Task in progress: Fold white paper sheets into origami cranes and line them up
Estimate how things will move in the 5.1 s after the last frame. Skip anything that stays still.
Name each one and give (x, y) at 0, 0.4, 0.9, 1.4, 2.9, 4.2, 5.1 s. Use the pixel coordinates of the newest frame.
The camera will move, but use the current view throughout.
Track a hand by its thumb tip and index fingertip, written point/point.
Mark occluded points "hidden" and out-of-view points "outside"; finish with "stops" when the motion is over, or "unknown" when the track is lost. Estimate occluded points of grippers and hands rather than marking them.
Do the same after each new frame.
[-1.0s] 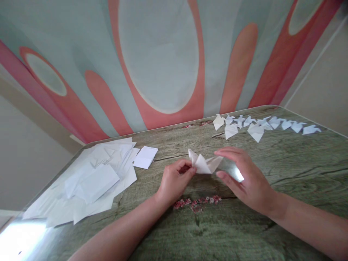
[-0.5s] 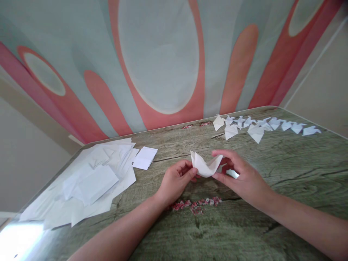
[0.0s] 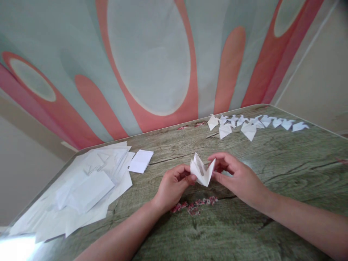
partly folded white paper crane: (203, 172) (204, 174) (203, 170) (202, 171) (206, 179) (201, 178) (203, 189)
left hand: (199, 177)/(199, 176) (202, 178)/(201, 178) (204, 176)/(200, 174) (206, 178)/(203, 178) (207, 183)/(204, 178) (217, 245)/(207, 191) (217, 252)/(210, 200)
right hand: (210, 173)/(208, 162) (208, 176)/(209, 173) (208, 173)/(207, 174) (206, 174)/(206, 176) (206, 176)/(208, 181) (206, 188)/(197, 166) (217, 222)/(206, 191)

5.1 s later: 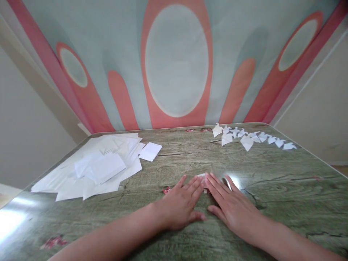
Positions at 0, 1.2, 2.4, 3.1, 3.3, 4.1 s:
partly folded white paper crane: (203, 179) (197, 183) (194, 178) (194, 180) (194, 177) (194, 185)
left hand: (208, 222)/(207, 187) (195, 183)/(197, 178) (194, 194)/(197, 180) (197, 220)/(202, 188) (196, 223)/(202, 190) (194, 225)/(204, 195)
right hand: (210, 206)/(205, 181) (202, 175)/(200, 177) (204, 187)/(195, 176) (197, 176)/(188, 165) (195, 173)/(186, 162) (196, 185)/(186, 171)

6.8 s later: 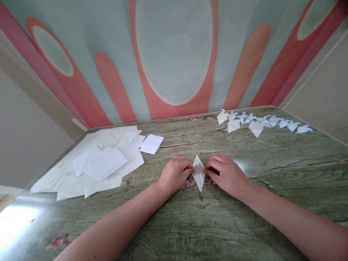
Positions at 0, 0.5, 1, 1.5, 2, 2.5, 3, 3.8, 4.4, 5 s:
partly folded white paper crane: (199, 173) (199, 171) (198, 171) (198, 176) (197, 173) (198, 176) (197, 176) (198, 174) (202, 171) (195, 164)
left hand: (193, 170)/(194, 172) (195, 168)/(189, 169) (193, 181)/(198, 169) (194, 183)/(199, 170) (192, 170)/(195, 172) (202, 171)/(196, 172) (192, 173)/(196, 171) (194, 180)/(196, 176) (200, 177)/(204, 173) (198, 168)/(195, 171)
right hand: (205, 171)/(207, 171) (204, 166)/(208, 168) (199, 185)/(194, 165) (199, 174)/(193, 158) (206, 173)/(200, 167) (203, 171)/(198, 160) (203, 178)/(195, 172) (207, 179)/(196, 171) (205, 169)/(202, 171) (203, 175)/(199, 170)

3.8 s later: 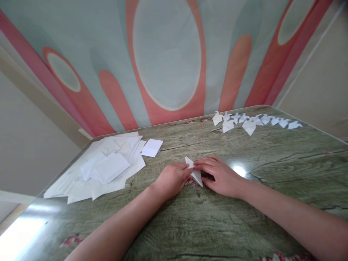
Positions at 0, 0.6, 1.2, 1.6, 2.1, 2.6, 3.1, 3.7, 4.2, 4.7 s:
partly folded white paper crane: (195, 173) (198, 170) (191, 163) (191, 173) (194, 173) (194, 174) (194, 173) (197, 171) (198, 168) (197, 168)
left hand: (191, 178)/(193, 175) (196, 175)/(200, 171) (195, 167)/(192, 170) (189, 174)/(191, 171) (193, 174)/(193, 178) (192, 177)/(195, 176) (192, 176)/(194, 176) (189, 173)/(195, 173) (193, 180)/(197, 170) (203, 205)/(198, 171)
right hand: (204, 177)/(193, 170) (201, 168)/(199, 169) (199, 173)/(195, 168) (200, 176)/(195, 176) (200, 174)/(195, 175) (200, 175)/(196, 176) (200, 173)/(196, 174) (204, 168)/(202, 170) (206, 170)/(197, 167) (202, 189)/(201, 166)

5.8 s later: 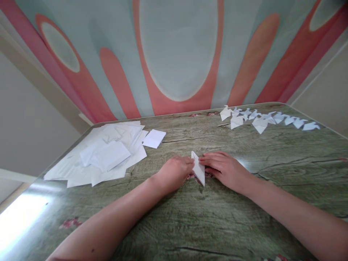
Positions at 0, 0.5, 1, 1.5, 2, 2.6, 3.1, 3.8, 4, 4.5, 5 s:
partly folded white paper crane: (198, 169) (199, 168) (199, 168) (200, 166) (200, 165) (200, 165) (196, 161) (195, 162) (195, 164) (196, 162) (196, 160)
left hand: (193, 173)/(196, 170) (195, 169)/(199, 164) (194, 166)/(192, 167) (196, 164)/(193, 166) (195, 162)/(191, 165) (194, 163)/(191, 165) (195, 164)/(190, 166) (194, 165)/(198, 150) (194, 166)/(200, 155) (198, 176)/(197, 155) (194, 176)/(196, 157)
right hand: (207, 169)/(198, 163) (208, 169)/(202, 167) (205, 164)/(205, 164) (205, 162)/(206, 163) (206, 161)/(207, 162) (204, 161)/(208, 161) (203, 169)/(196, 161) (200, 176)/(192, 161) (200, 177)/(193, 161) (199, 179)/(192, 163) (199, 180)/(192, 165)

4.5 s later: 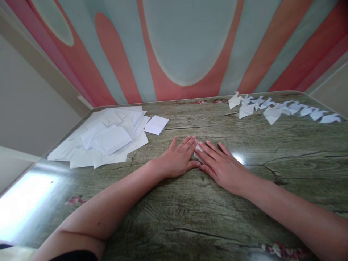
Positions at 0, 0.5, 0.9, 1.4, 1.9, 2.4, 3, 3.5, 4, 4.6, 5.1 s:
partly folded white paper crane: (198, 150) (199, 148) (198, 148) (200, 153) (201, 155) (200, 157) (206, 150) (203, 150) (200, 145) stops
left hand: (200, 164)/(200, 143) (196, 164)/(199, 146) (197, 158)/(199, 140) (199, 154)/(202, 142) (196, 151)/(201, 142) (194, 154)/(204, 141) (202, 148)/(202, 144) (201, 148)/(201, 149) (196, 155)/(198, 153) (198, 153)/(197, 152) (198, 151)/(195, 151)
right hand: (201, 167)/(195, 151) (201, 168)/(195, 153) (201, 167)/(195, 153) (201, 168)/(197, 150) (209, 159)/(202, 150) (214, 150)/(208, 146) (212, 147)/(208, 139) (209, 154)/(205, 157) (209, 151)/(205, 152) (207, 149)/(209, 150) (207, 147)/(209, 149)

